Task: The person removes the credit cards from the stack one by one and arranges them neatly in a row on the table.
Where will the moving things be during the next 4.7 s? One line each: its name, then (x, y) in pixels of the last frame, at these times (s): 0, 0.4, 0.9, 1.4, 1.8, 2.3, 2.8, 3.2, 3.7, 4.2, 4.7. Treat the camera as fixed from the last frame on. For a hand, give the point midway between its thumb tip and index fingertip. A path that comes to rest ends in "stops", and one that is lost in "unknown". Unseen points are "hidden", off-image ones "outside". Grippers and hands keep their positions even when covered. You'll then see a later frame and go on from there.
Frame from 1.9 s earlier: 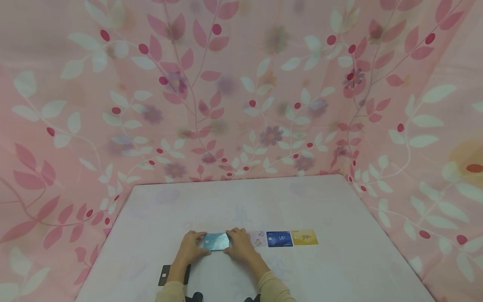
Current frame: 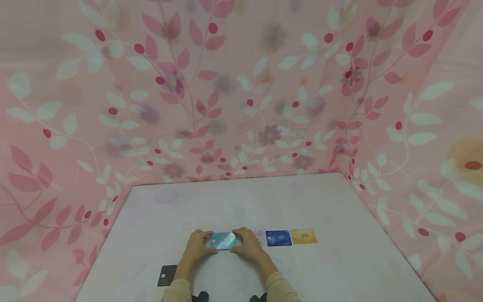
left hand: (214, 244) (215, 244) (217, 244) (217, 244) (217, 244) (216, 244) (216, 244) (215, 243) (215, 244) (215, 245) (203, 246)

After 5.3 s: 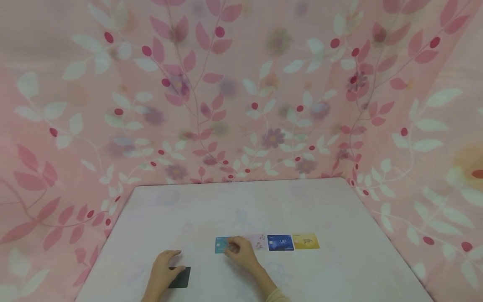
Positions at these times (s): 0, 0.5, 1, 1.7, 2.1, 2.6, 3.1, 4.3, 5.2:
black credit card: (179, 278) (179, 278) (174, 277) (173, 277) (174, 277) (173, 275) (173, 275) (186, 250) (195, 244)
left hand: (180, 262) (169, 277) (169, 282) (169, 283) (169, 280) (169, 277) (168, 278) (176, 254) (185, 247)
right hand: (223, 248) (197, 265) (180, 284) (179, 281) (180, 280) (179, 278) (179, 276) (193, 252) (202, 245)

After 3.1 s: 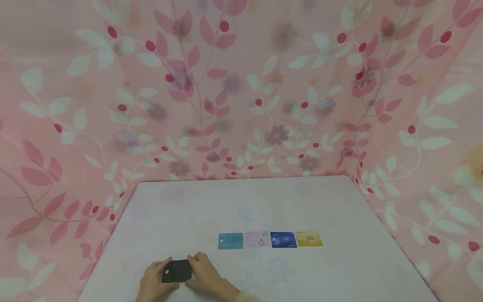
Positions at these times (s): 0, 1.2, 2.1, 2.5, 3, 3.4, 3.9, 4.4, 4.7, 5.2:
black credit card: (177, 271) (190, 246) (199, 241) (201, 241) (204, 241) stops
left hand: (172, 274) (179, 250) (189, 243) (190, 243) stops
right hand: (183, 272) (197, 248) (205, 242) (207, 242) stops

